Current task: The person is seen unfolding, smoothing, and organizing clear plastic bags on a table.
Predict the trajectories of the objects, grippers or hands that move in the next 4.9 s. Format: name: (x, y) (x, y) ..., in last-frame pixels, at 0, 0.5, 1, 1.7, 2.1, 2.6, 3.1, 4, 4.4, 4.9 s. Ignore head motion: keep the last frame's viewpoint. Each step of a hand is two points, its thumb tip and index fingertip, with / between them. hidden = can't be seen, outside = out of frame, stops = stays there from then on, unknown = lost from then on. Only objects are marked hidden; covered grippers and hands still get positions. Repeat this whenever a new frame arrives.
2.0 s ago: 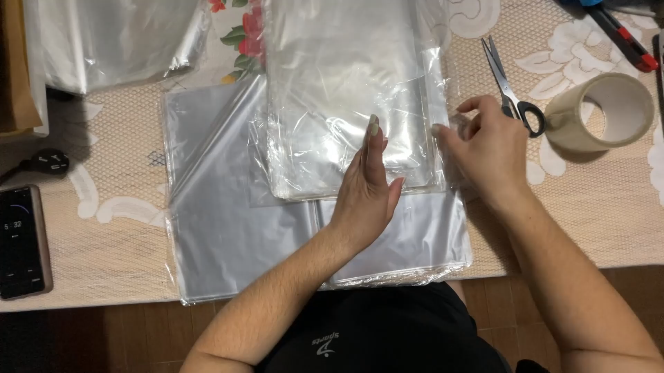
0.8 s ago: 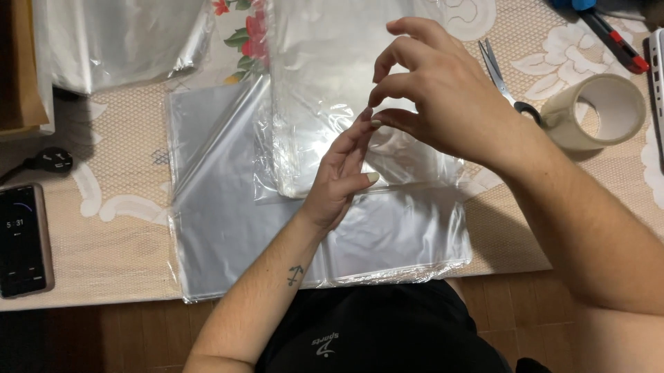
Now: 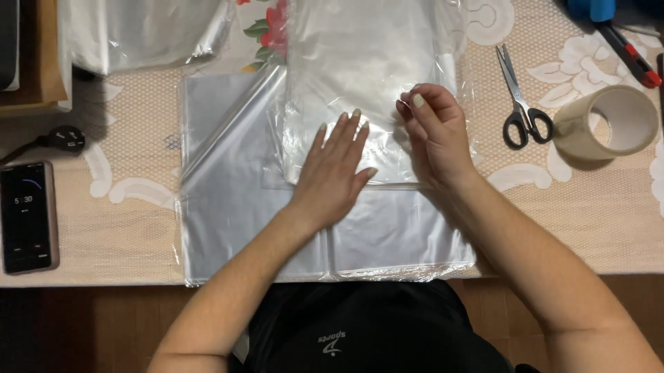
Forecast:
wrapped pack of clear plastic bags: (368, 81) (367, 80) (367, 80) (367, 80) (367, 80) (367, 81) (372, 85) (368, 96) stops
left hand: (377, 169)/(368, 127) (301, 159)/(299, 121) (313, 175)/(291, 116) (313, 177)/(312, 130) (312, 177)/(310, 129) (311, 178)/(306, 128) (395, 81)/(383, 35) outside outside outside
right hand: (414, 96)/(415, 92) (392, 97)/(365, 123) (356, 108)/(326, 137) (345, 108)/(326, 136) (332, 143)/(344, 103) (350, 172)/(382, 116) (382, 86)/(375, 48) (470, 59)/(482, 38) (466, 57)/(477, 41) (464, 60)/(473, 42)

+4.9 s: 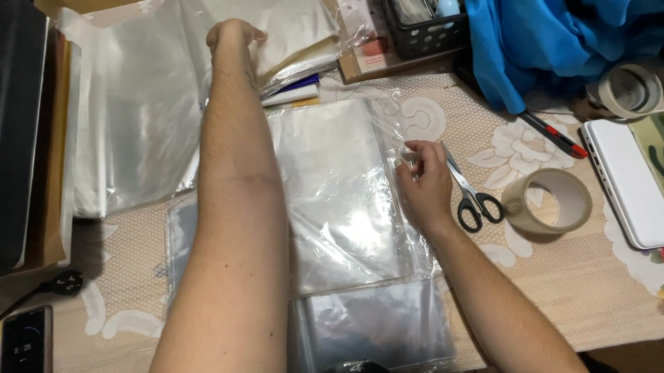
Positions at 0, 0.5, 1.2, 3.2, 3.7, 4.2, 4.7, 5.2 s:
small stack of shiny clear bags: (285, 31) (290, 38) (250, 62) (264, 49) (256, 97) (478, 169) (475, 266) (519, 244)
left hand: (267, 36)/(236, 54) (256, 20)/(227, 46) (217, 194)/(198, 167) unknown
right hand: (401, 165)/(406, 149) (400, 163)/(406, 147) (396, 164)/(409, 136) (319, 35)/(304, 46) (282, 65)/(286, 69) (621, 142)/(605, 126) (511, 245)/(503, 221) (551, 229)/(549, 215)

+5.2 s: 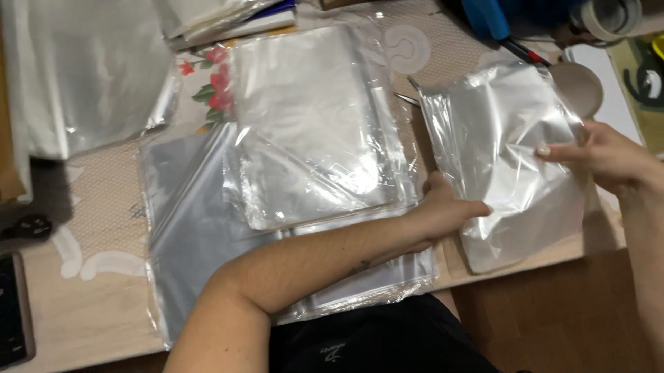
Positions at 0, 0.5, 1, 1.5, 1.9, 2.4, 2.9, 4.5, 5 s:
wrapped pack of clear plastic bags: (311, 126) (311, 126) (313, 124) (311, 127) (317, 124) (316, 126) (309, 124) (262, 21) (240, 7)
small stack of shiny clear bags: (508, 168) (493, 164) stops
left hand: (486, 208)/(433, 172) (276, 143)/(259, 117) (234, 115)/(234, 115) (232, 109)/(239, 109) (190, 22)/outside (228, 17)/outside (240, 122)/(220, 133) (168, 31)/outside unknown

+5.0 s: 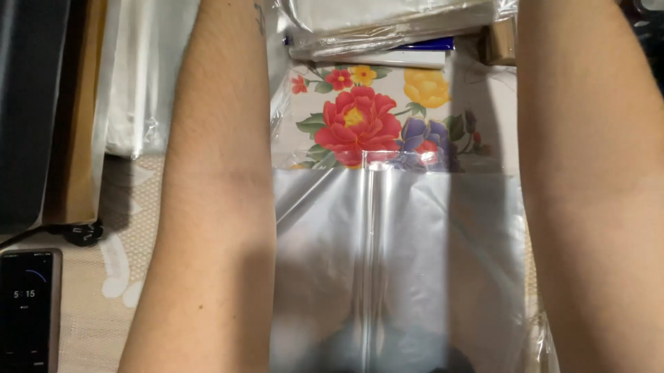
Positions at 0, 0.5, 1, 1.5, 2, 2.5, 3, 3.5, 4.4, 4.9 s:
wrapped pack of clear plastic bags: (421, 88) (399, 62) stops
large foldable stack of clear bags: (371, 275) (371, 275) (354, 239) (358, 232) (364, 239) (365, 252) (451, 265) (439, 269) (414, 243) (376, 236)

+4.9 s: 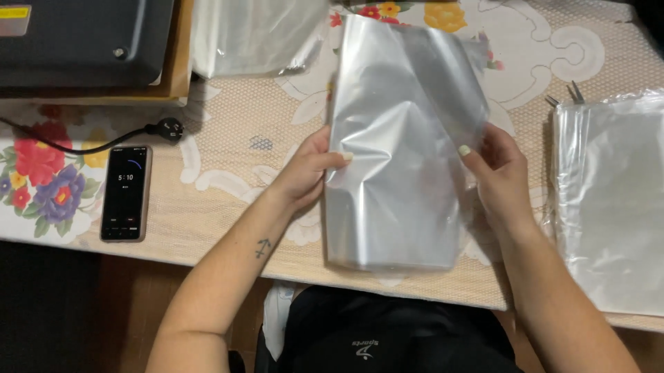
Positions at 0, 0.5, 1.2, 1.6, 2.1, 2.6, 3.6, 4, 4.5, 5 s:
large foldable stack of clear bags: (399, 150) (393, 166) (320, 26) (291, 11) (275, 8) (256, 20) stops
small stack of shiny clear bags: (617, 202) (617, 202) (617, 202) (617, 202) (617, 202) (617, 202) (634, 213) (585, 209) (417, 160) (408, 164)
small pack of crinkled clear bags: hidden hidden hidden hidden hidden hidden hidden outside (498, 65) (431, 124)
black-handled scissors: (566, 96) (566, 96) (566, 96) (566, 96) (566, 96) (566, 96) (566, 96) (566, 96) (566, 96) (637, 123)
left hand: (351, 162)/(362, 125) (351, 164)/(352, 139) (251, 5)/outside (235, 5)/outside outside (354, 35)/outside (599, 196)/(571, 169) (551, 173)/(546, 148) (381, 138)/(374, 116) (360, 150)/(337, 113)
right hand: (460, 152)/(475, 124) (433, 168)/(436, 152) (454, 160)/(449, 127) (440, 167)/(440, 132) (441, 168)/(438, 135) (422, 173)/(427, 142) outside (646, 231)/(652, 214) (468, 173)/(474, 164) (577, 146)/(578, 115)

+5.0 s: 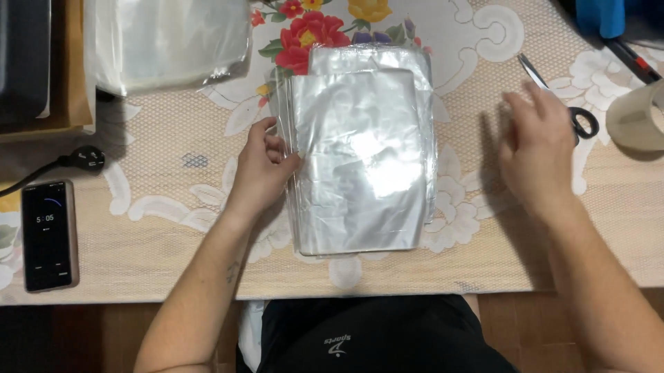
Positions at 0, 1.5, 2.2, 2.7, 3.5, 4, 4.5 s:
small stack of shiny clear bags: (355, 163) (328, 128) (271, 148) (232, 172) (208, 183) (207, 188) (218, 185)
left hand: (299, 157)/(271, 122) (293, 123)/(294, 93) (239, 139)/(237, 120) (208, 162)/(200, 142) (165, 180)/(161, 153) (162, 178)/(141, 154) (163, 186)/(150, 172)
right hand: (506, 129)/(503, 99) (363, 98)/(359, 82) (290, 127)/(298, 110) (235, 132)/(255, 132) (307, 173)/(304, 160) (271, 139)/(269, 108) (256, 206)/(287, 169)

